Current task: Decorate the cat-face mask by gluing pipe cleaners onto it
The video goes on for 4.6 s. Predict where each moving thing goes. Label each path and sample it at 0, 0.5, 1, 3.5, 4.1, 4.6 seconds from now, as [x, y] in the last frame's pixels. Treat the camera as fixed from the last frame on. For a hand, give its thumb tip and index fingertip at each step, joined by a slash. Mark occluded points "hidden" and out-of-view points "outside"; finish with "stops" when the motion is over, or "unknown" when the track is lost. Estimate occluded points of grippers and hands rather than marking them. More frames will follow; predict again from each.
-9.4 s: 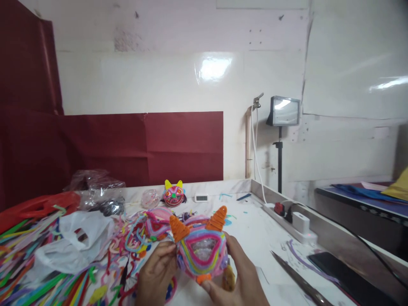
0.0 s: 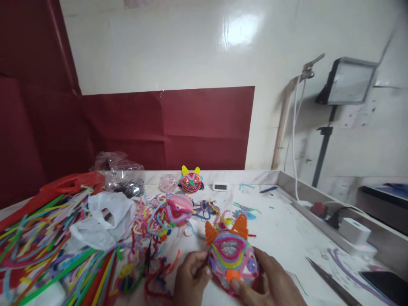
right hand: [236, 275]/[241, 254] [232, 274]/[241, 260] stops

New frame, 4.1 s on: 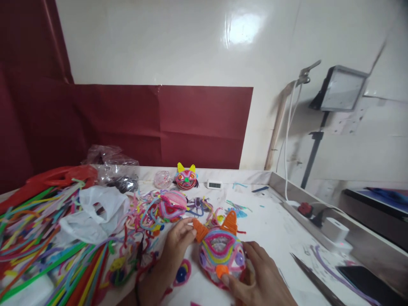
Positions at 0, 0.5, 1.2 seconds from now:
left hand: [198, 230]/[195, 221] [200, 240]/[196, 224] [199, 254]/[208, 232]

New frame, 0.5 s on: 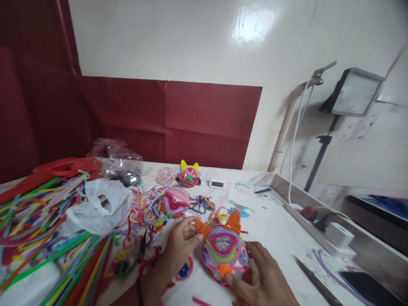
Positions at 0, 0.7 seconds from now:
left hand: [203, 237]/[200, 221] [203, 250]/[211, 230]

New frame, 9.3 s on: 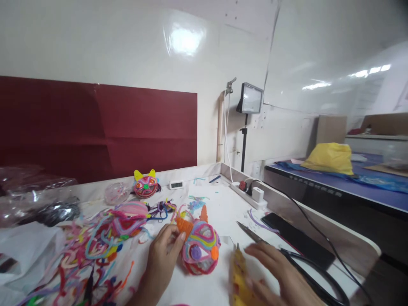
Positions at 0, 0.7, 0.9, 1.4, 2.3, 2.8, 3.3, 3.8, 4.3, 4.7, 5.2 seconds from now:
colorful cat-face mask with orange ears: [201, 246] [197, 246] [197, 250] [198, 253] [197, 259] [197, 259] [196, 260] [195, 258] stops
left hand: [182, 234]/[181, 239] [178, 237]/[177, 239] [176, 239]/[176, 241] [177, 241]/[176, 243] [176, 244]/[172, 250] [175, 244]/[174, 250] [175, 243]/[174, 250] [174, 243]/[174, 248] [174, 243]/[173, 250] [173, 242]/[174, 248] [173, 246]/[175, 252]
right hand: [247, 276]/[242, 252] [210, 249]/[202, 216] [210, 252]/[202, 213] [217, 246]/[206, 215] [212, 251]/[208, 217] [211, 252]/[207, 218] [212, 250]/[209, 216] [211, 252]/[208, 216] [214, 250]/[210, 217] stops

